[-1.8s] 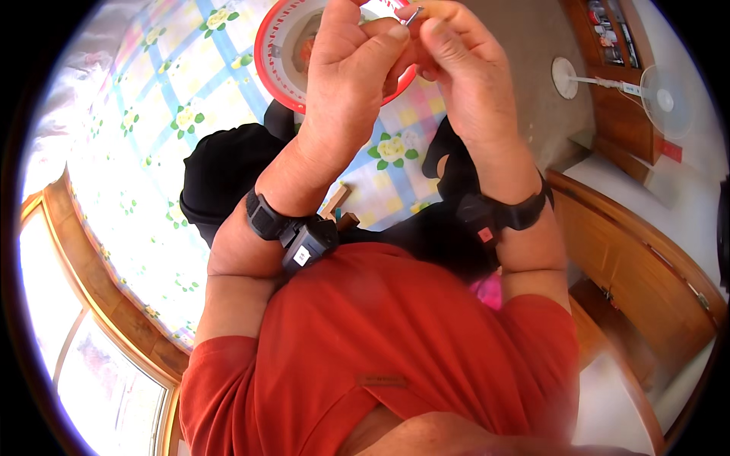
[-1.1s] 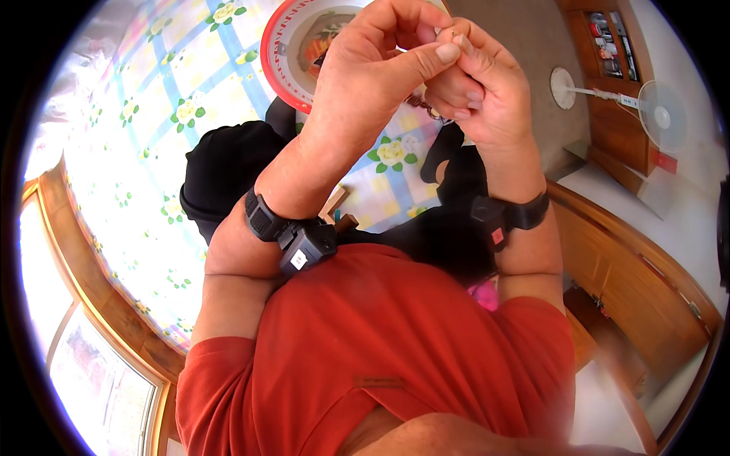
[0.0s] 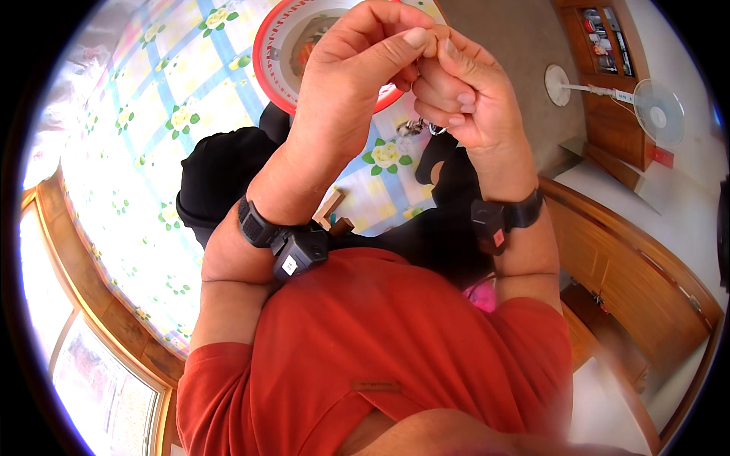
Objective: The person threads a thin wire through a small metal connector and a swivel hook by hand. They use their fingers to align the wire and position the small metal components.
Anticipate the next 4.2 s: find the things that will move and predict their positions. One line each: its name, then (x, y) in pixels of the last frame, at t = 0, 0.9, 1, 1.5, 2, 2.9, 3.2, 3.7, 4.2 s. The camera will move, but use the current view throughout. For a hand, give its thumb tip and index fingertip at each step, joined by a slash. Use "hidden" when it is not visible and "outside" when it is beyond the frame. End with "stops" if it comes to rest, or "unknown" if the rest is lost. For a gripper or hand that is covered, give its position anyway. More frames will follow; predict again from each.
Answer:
metal keyring with swivel hook and thin pick: (422, 124) (435, 112) (435, 112) (443, 112) (435, 125) (451, 149) (447, 158) (447, 165) (448, 158)
left hand: (411, 37)/(426, 27) (356, 3)/outside outside outside/(369, 0) outside (423, 80)/(459, 67) (435, 92)/(459, 90) (419, 84)/(452, 81) (430, 78)/(447, 62)
right hand: (450, 33)/(424, 46) (436, 36)/(431, 59) (429, 38)/(419, 57) (420, 60)/(414, 72) (413, 62)/(404, 77) (439, 67)/(445, 93) (439, 81)/(450, 109) (434, 77)/(443, 109) (466, 71)/(468, 107)

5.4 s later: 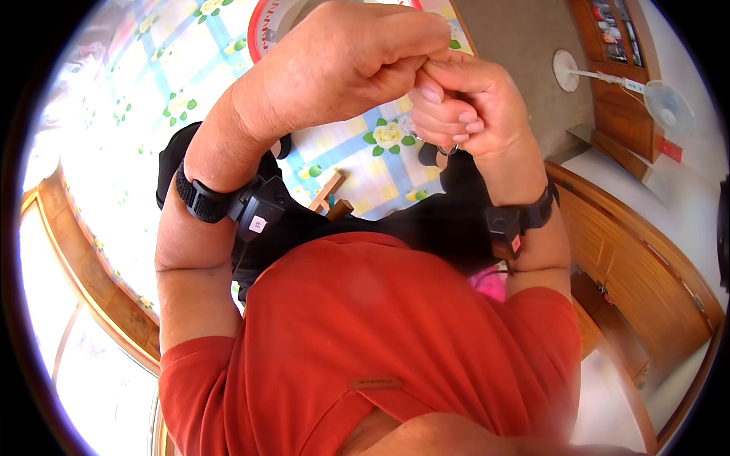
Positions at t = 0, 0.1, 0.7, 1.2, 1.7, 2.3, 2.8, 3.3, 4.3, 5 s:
metal keyring with swivel hook and thin pick: (443, 148) (444, 149) (439, 122) (437, 112) (431, 117) (441, 98) (454, 112) (436, 129) (437, 133) (431, 129)
left hand: (404, 55)/(434, 51) (407, 57)/(437, 49) (450, 35)/(461, 27) (477, 53)/(484, 30) (472, 47)/(484, 36) outside (422, 25)/(458, 10) (403, 53)/(433, 45) (461, 30)/(472, 27) (400, 47)/(430, 39)
right hand: (428, 58)/(440, 95) (436, 56)/(443, 95) (491, 57)/(475, 101) (479, 39)/(475, 81) (450, 48)/(467, 85) (453, 0)/(435, 30) (446, 15)/(459, 53) (426, 44)/(443, 76) (488, 40)/(498, 98) (426, 45)/(457, 79)

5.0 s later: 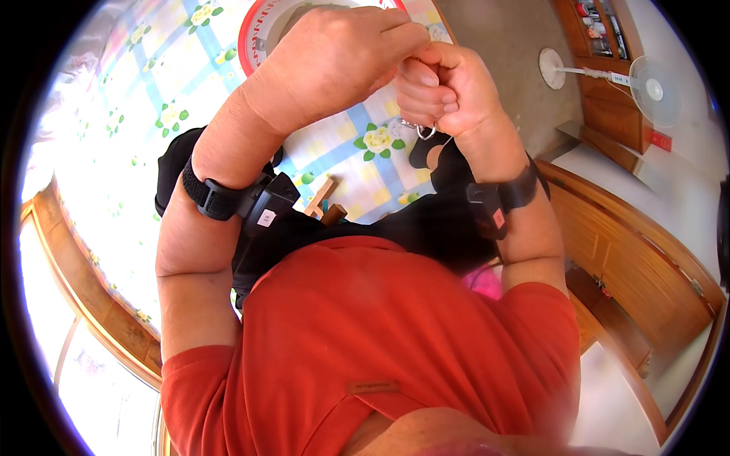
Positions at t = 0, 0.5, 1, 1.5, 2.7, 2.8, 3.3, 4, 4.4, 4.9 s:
metal keyring with swivel hook and thin pick: (420, 129) (437, 137) (414, 134) (419, 131) (462, 92) (466, 93) (454, 69) (464, 78) (455, 51) (422, 55)
left hand: (387, 50)/(415, 42) (402, 50)/(433, 54) (449, 51)/(467, 48) (410, 64)/(429, 56) (415, 16)/(436, 19) (424, 17)/(429, 35) (422, 4)/(433, 11) (426, 9)/(424, 10) (426, 13)/(424, 14) outside
right hand: (412, 48)/(443, 79) (446, 56)/(467, 106) (484, 61)/(489, 106) (446, 63)/(472, 110) (534, 19)/(478, 33) (497, 27)/(463, 45) (482, 6)/outside (451, 26)/(443, 27) (451, 33)/(445, 41) (496, 12)/(484, 2)

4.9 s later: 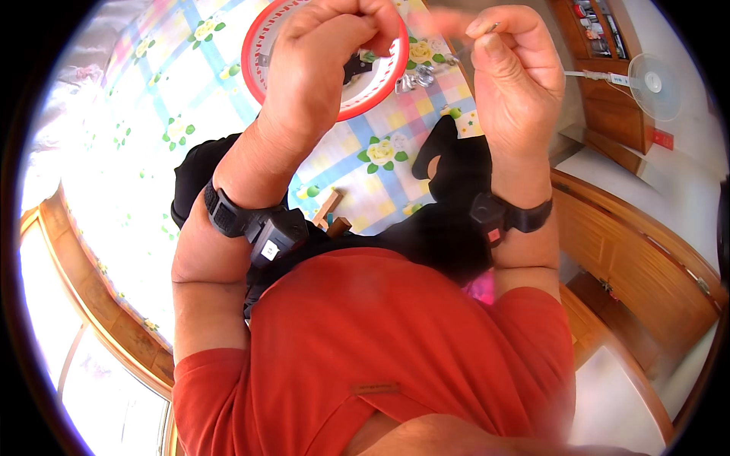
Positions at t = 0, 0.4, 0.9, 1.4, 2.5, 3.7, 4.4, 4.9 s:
metal keyring with swivel hook and thin pick: (413, 78) (376, 80) (372, 59) (416, 80) (387, 67) (438, 134) hidden hidden
left hand: (382, 13)/(400, 8) (403, 28)/(417, 34) (387, 19)/(398, 34) (429, 71)/(435, 86) (407, 36)/(418, 48) (421, 82)/(437, 67) (449, 120)/(467, 119) (434, 130)/(450, 128)
right hand: (480, 32)/(468, 22) (467, 19)/(465, 9) (489, 43)/(473, 48) (548, 116)/(534, 128) (523, 85)/(484, 105) (440, 96)/(430, 102) (458, 138)/(443, 143) (437, 148)/(458, 160)

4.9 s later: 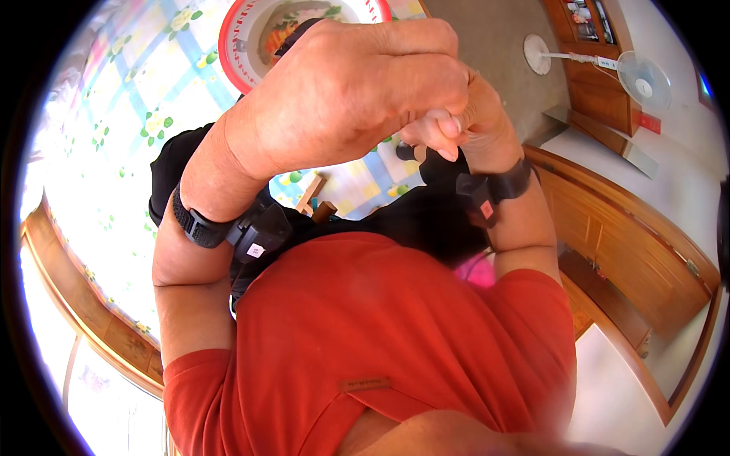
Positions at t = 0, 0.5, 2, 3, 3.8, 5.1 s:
left hand: (427, 105)/(445, 102) (452, 92)/(471, 95) (454, 112)/(457, 102) (433, 107)/(448, 128) (456, 116)/(460, 112) (415, 69)/(428, 38)
right hand: (431, 124)/(452, 137) (447, 117)/(400, 109) (440, 116)/(439, 120) (434, 140)/(428, 130) (447, 132)/(436, 131) (416, 81)/(425, 49)

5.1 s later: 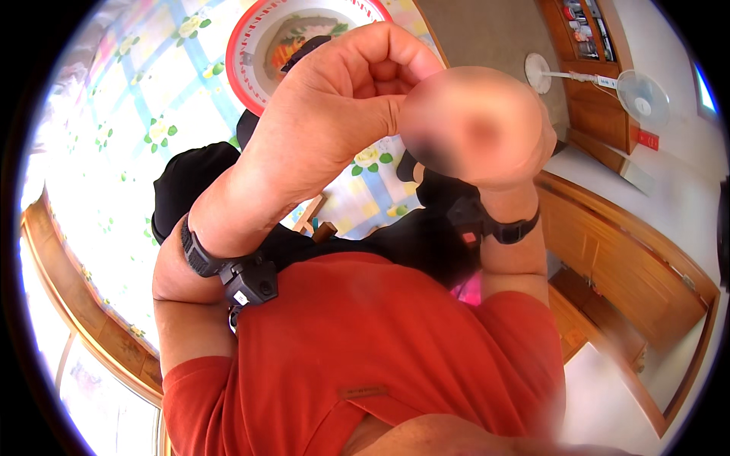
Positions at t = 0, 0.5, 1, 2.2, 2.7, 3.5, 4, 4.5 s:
metal keyring with swivel hook and thin pick: hidden (487, 140) (491, 139) (487, 124) (486, 108) (460, 111) (463, 115) (465, 120)
left hand: (424, 111)/(438, 78) (432, 106)/(441, 87) (434, 119)/(442, 88) (425, 99)/(439, 81) (407, 82)/(423, 78) (404, 110)/(415, 98) (413, 120)/(426, 93) (412, 126)/(424, 99)
right hand: (424, 119)/(435, 88) (436, 109)/(432, 101) (437, 113)/(433, 107) (430, 97)/(451, 94) (418, 99)/(435, 95) (414, 113)/(425, 110) (414, 121)/(422, 113) (415, 121)/(423, 113)

